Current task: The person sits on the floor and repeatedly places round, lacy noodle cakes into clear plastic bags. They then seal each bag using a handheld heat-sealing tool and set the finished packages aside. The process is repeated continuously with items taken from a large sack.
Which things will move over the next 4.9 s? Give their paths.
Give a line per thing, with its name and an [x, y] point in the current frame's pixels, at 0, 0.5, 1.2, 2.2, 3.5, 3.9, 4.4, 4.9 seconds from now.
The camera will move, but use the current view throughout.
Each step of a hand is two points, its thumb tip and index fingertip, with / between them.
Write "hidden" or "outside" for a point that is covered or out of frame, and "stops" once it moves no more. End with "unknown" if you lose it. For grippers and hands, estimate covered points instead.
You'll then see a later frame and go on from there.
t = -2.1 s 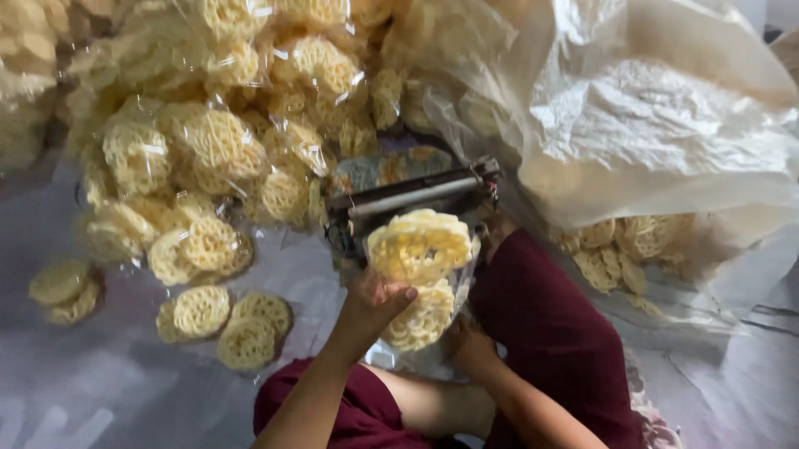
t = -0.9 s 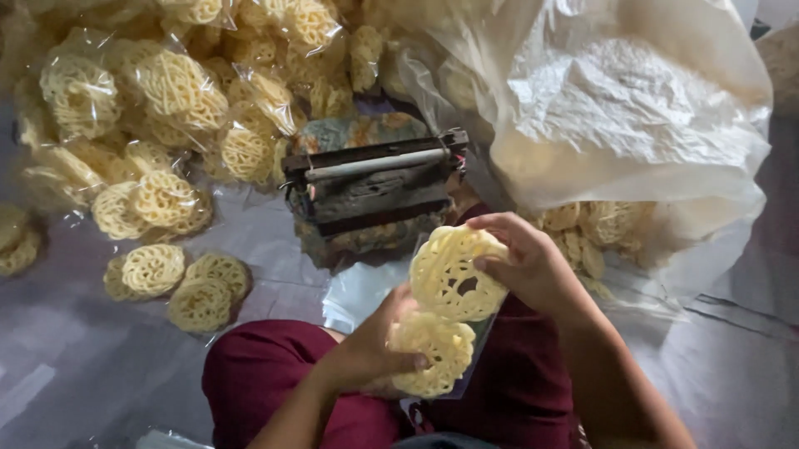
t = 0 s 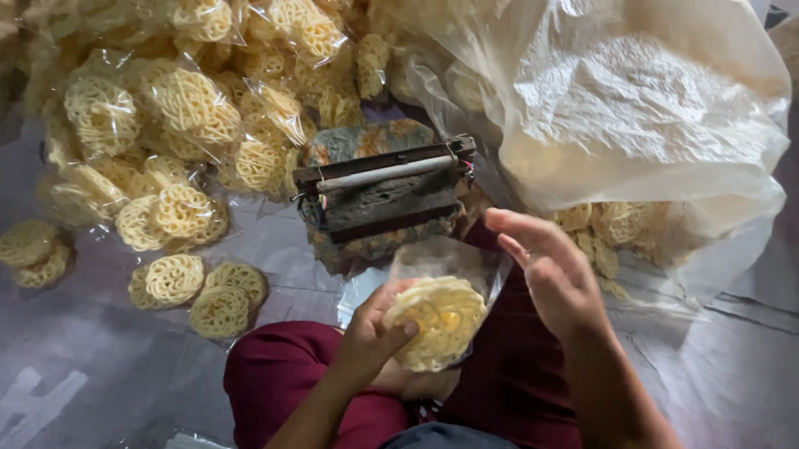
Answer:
clear plastic bag of noodle cakes: [437, 314] [438, 317] [430, 271] [404, 249] [404, 261] [409, 276] [399, 271] [395, 314]
left hand: [416, 322]/[419, 285] [400, 288]/[412, 280] [371, 265]/[382, 271] [356, 208]/[359, 213] [350, 227]/[354, 234] [368, 250]/[377, 250] [322, 243]/[333, 243] [370, 298]/[357, 272]
right hand: [532, 264]/[504, 223] [492, 277]/[483, 291] [495, 261]/[497, 265] [436, 189]/[434, 187] [441, 203]/[441, 198] [465, 226]/[458, 221] [454, 262]/[447, 235] [415, 332]/[420, 288]

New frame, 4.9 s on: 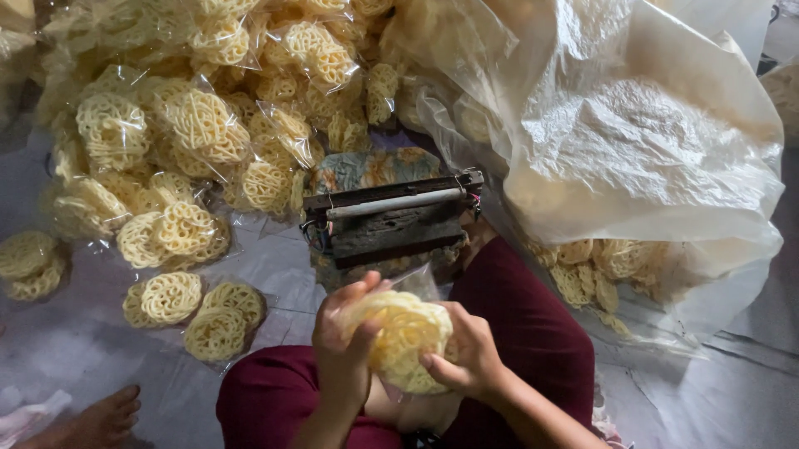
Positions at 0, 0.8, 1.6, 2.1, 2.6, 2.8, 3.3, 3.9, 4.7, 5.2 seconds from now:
clear plastic bag of noodle cakes: [399, 337] [141, 78] stops
clear plastic bag: hidden hidden [433, 278] [464, 258] [441, 316] [432, 330] [421, 337] [448, 327] [449, 323] [455, 384]
pair of round noodle cakes: hidden hidden [645, 324] [530, 305] [539, 268] [507, 265] [456, 277] [458, 281] [461, 303] [452, 387]
left hand: [378, 320]/[364, 293] [388, 337]/[386, 309] [389, 342]/[396, 313] [416, 336]/[401, 299] [395, 296]/[397, 284] [405, 306]/[421, 277] [402, 291]/[418, 284] [442, 315]/[455, 284] [446, 312]/[454, 267] [431, 415]/[448, 368]
right hand: [421, 356]/[426, 312] [556, 249]/[578, 234] [642, 314]/[669, 306] [569, 309]/[539, 293] [559, 305]/[546, 268] [541, 296]/[531, 265] [484, 311]/[483, 293] [463, 310]/[470, 286] [469, 333]/[462, 308] [484, 378]/[464, 352]

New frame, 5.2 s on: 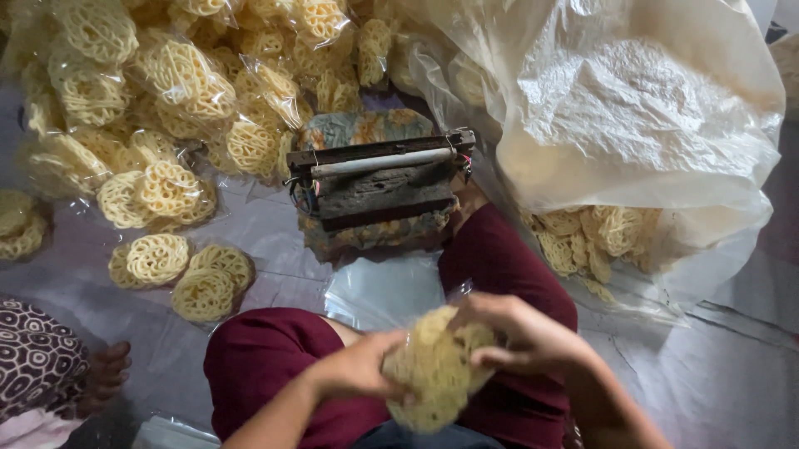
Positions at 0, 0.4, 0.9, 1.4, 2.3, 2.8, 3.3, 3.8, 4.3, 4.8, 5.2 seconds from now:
clear plastic bag: [439, 364] [423, 381] [435, 324] [436, 327] [411, 313] [407, 247] [398, 245] [400, 248] [403, 314] [395, 365] hidden
pair of round noodle cakes: [437, 368] [423, 387] [431, 335] [434, 336] [409, 313] [407, 247] [398, 248] [401, 250] [400, 317] [402, 365] hidden
left hand: [415, 395]/[434, 347] [425, 367]/[440, 345] [400, 363]/[421, 289] [414, 317]/[420, 311] [353, 289]/[361, 286] [359, 239]/[363, 243] [345, 205]/[351, 208] [347, 208]/[350, 213] [340, 299]/[350, 301] [354, 370]/[364, 327] [404, 324]/[396, 305]
right hand: [469, 360]/[450, 333] [444, 342]/[440, 340] [501, 288]/[482, 292] [495, 295]/[481, 316] [487, 292]/[485, 297] [452, 222]/[447, 220] [436, 188]/[435, 190] [440, 192]/[439, 193] [493, 265]/[478, 276] [432, 374]/[434, 341] [510, 263]/[490, 233]

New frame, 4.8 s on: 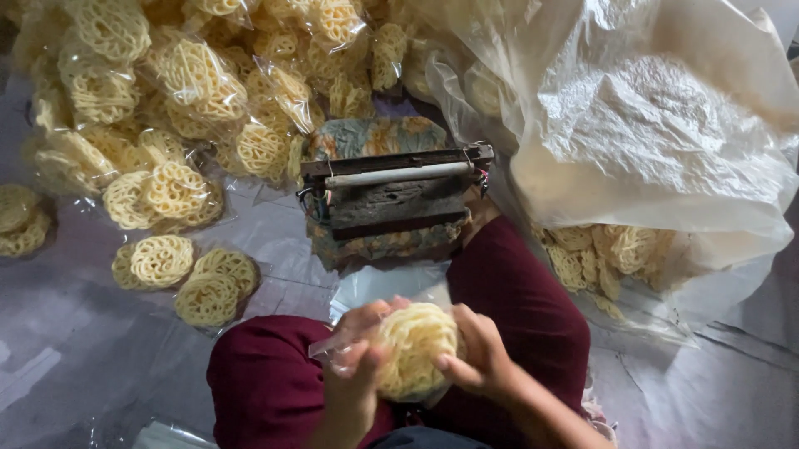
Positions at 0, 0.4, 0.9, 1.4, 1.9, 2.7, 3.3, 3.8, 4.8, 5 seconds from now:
clear plastic bag: hidden hidden hidden [445, 278] [418, 285] [417, 275] [406, 301] [425, 297] [438, 297] [434, 299]
round lacy noodle cake: hidden hidden hidden [618, 267] [653, 286] [477, 281] [489, 280] [445, 281] [465, 265] [436, 286]
round lacy noodle cake: hidden hidden hidden hidden hidden [490, 238] [501, 231] [477, 253] [479, 249] [460, 279]
left hand: [367, 350]/[377, 311] [409, 316]/[402, 298] [385, 308]/[383, 282] [402, 305]/[402, 289] [380, 291]/[380, 286] [405, 285]/[396, 264] [397, 294]/[406, 279] [411, 286]/[416, 257] [419, 286]/[425, 253] [419, 297]/[424, 262]
right hand: [441, 359]/[443, 329] [520, 256]/[500, 226] [598, 256]/[630, 236] [625, 274]/[614, 273] [659, 313]/[666, 294] [498, 287]/[504, 271] [515, 293]/[514, 259] [470, 297]/[484, 280] [503, 276]/[489, 277] [479, 296]/[460, 298]

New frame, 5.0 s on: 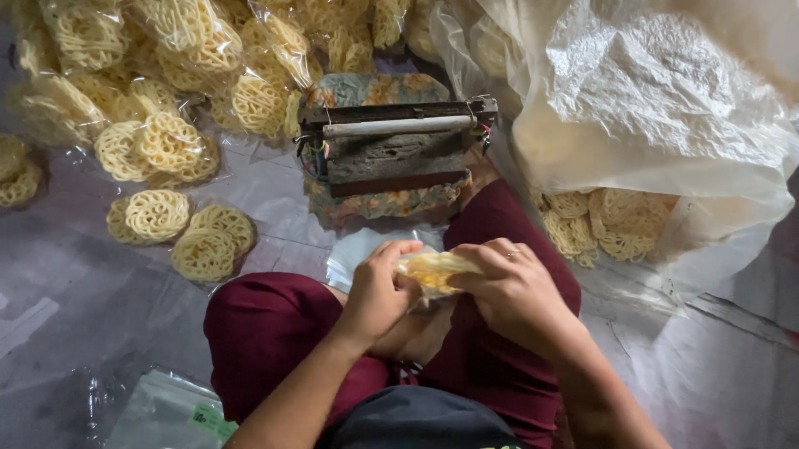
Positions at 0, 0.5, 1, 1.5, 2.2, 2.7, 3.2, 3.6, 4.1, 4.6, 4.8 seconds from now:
clear plastic bag: [428, 284] [382, 327] [423, 319] [431, 287] [460, 326] [441, 319] [426, 310] [437, 293] [475, 288] [468, 272] [469, 274]
round lacy noodle cake: [431, 272] [377, 330] [414, 326] [425, 295] [451, 339] [429, 337] hidden hidden hidden hidden hidden
round lacy noodle cake: [456, 264] [424, 293] [650, 227] [607, 309] stops
round lacy noodle cake: hidden hidden hidden hidden [503, 280] [458, 308] [416, 317] [430, 298] [467, 290] [462, 272] [463, 277]
small noodle cake fragment: hidden hidden hidden hidden hidden hidden hidden [553, 255] [524, 248] [507, 243] [503, 237]
left hand: [412, 282]/[419, 245] [380, 328]/[388, 302] [407, 323]/[417, 300] [415, 287]/[423, 270] [450, 324]/[467, 296] [449, 320]/[456, 290] [410, 307]/[421, 289] [414, 287]/[426, 269] [457, 293]/[470, 256] [458, 283]/[460, 238] [464, 276]/[464, 243]
right hand: [475, 284]/[455, 286] [452, 284]/[428, 258] [634, 242]/[650, 213] [547, 245]/[561, 233] [557, 296]/[529, 286] [479, 301]/[475, 287] [564, 251]/[574, 242] [550, 259]/[557, 252] [534, 238]/[529, 225] [513, 250]/[511, 227] [510, 245]/[521, 229]

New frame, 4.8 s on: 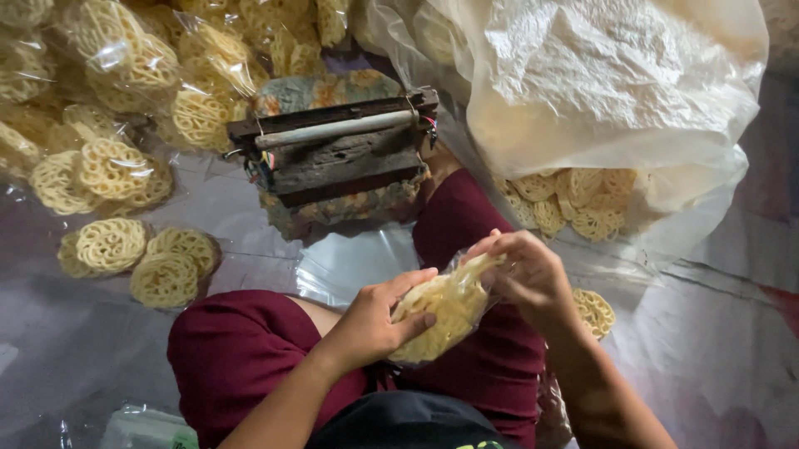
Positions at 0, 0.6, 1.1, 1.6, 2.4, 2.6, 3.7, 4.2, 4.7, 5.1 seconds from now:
clear plastic bag: [443, 312] [433, 341] [415, 317] [419, 307] [393, 300] [384, 302] [371, 208] [369, 213] [367, 226] [386, 294]
round lacy noodle cake: [437, 316] [429, 347] [414, 321] [413, 314] [389, 307] [380, 308] [371, 208] [370, 217] [367, 230] [385, 297]
small noodle cake fragment: [474, 268] [470, 289] hidden hidden hidden hidden hidden hidden hidden hidden
left hand: [437, 317]/[437, 274] [418, 319]/[430, 288] [423, 286]/[427, 277] [417, 271]/[428, 253] [340, 278]/[372, 261] [340, 278]/[341, 271] [325, 196]/[329, 199] [315, 171]/[320, 176] [316, 189]/[325, 191] [335, 277]/[347, 279]
right hand: [482, 277]/[491, 258] [487, 290]/[479, 269] [461, 291]/[447, 276] [436, 275]/[425, 273] [474, 259]/[447, 260] [469, 272]/[449, 273] [414, 172]/[411, 168] [407, 150]/[406, 153] [414, 166]/[414, 160] [442, 241]/[436, 249]

